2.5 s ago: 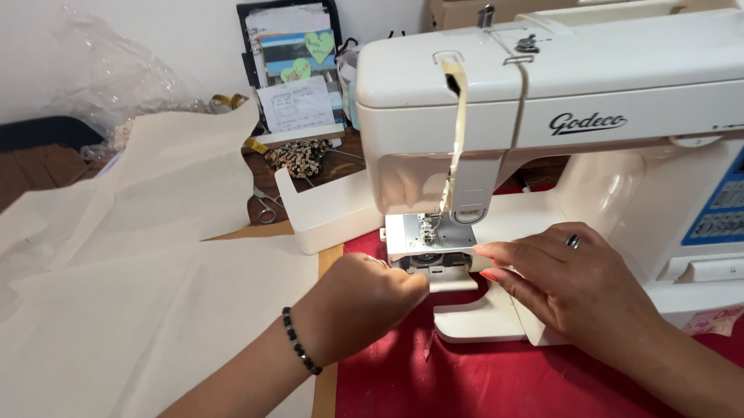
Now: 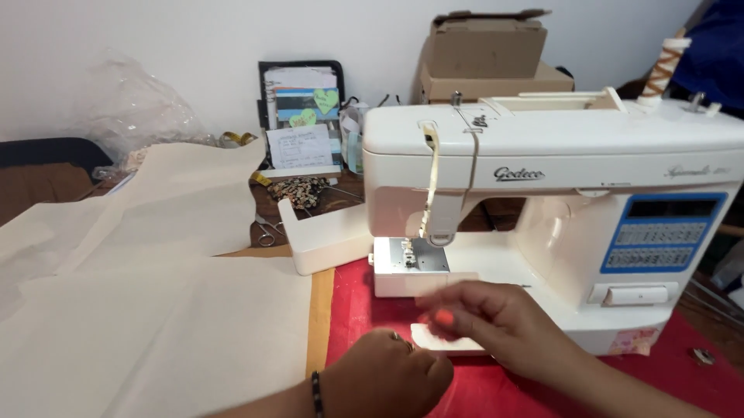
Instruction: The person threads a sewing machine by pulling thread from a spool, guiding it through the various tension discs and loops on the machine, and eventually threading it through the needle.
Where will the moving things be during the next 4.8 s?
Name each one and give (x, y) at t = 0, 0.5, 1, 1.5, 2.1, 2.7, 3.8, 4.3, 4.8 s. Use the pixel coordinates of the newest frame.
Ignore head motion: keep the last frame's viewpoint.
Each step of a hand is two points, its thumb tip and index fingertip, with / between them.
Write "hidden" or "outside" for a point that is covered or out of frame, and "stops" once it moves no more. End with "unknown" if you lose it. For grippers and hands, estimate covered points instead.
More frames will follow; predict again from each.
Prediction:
thin sewing thread: (421, 333) (431, 303) (439, 275) (447, 251) (445, 259) (493, 329) hidden hidden hidden
right hand: (450, 316)/(430, 301) (453, 309)/(440, 304) (449, 338)/(448, 340) (467, 252)/(470, 251) (464, 276)/(470, 280) (508, 340)/(504, 334) unknown

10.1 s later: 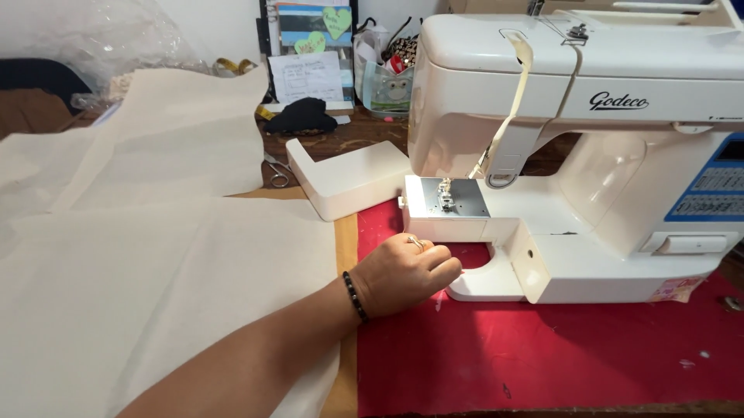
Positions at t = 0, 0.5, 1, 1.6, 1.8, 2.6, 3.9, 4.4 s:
thin sewing thread: (458, 258) (460, 247) (462, 236) (442, 207) (435, 208) stops
left hand: (447, 259)/(439, 273) (448, 261)/(439, 276) (450, 241)/(439, 251) (426, 214)/(420, 234) (419, 214)/(416, 234) (419, 221)/(411, 236) (421, 214)/(412, 232) (425, 218)/(413, 233)

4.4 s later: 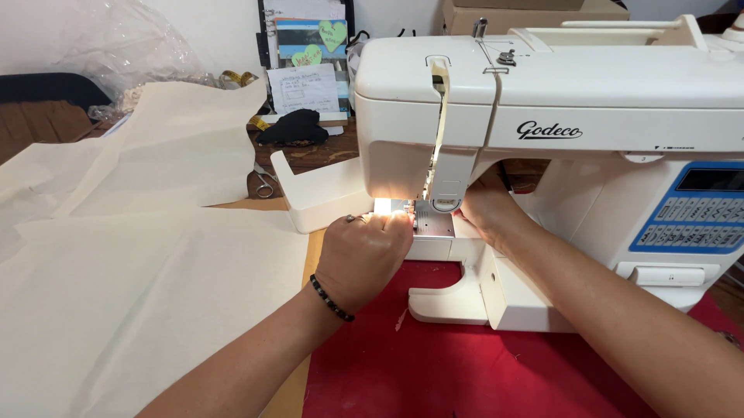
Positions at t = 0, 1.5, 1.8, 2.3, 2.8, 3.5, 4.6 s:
right hand: (458, 202)/(462, 210) (437, 199)/(436, 213) (433, 200)/(430, 214) (421, 216)/(427, 217) (414, 223)/(423, 220) (446, 200)/(448, 207) (438, 198)/(437, 200)

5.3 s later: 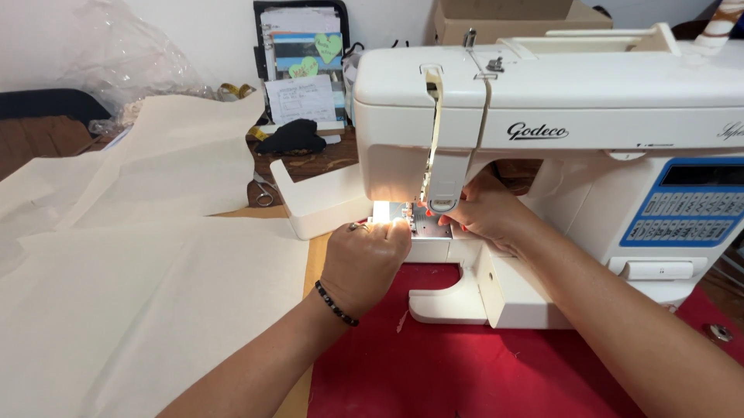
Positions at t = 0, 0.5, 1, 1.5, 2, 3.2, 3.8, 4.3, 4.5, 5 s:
right hand: (431, 208)/(430, 207) (433, 206)/(432, 208) (433, 208)/(429, 214) (433, 210)/(427, 212) (431, 210)/(426, 215) (428, 212)/(423, 216) (428, 214)/(427, 225) (422, 215)/(428, 227) (421, 214)/(427, 225) (428, 218)/(428, 232)

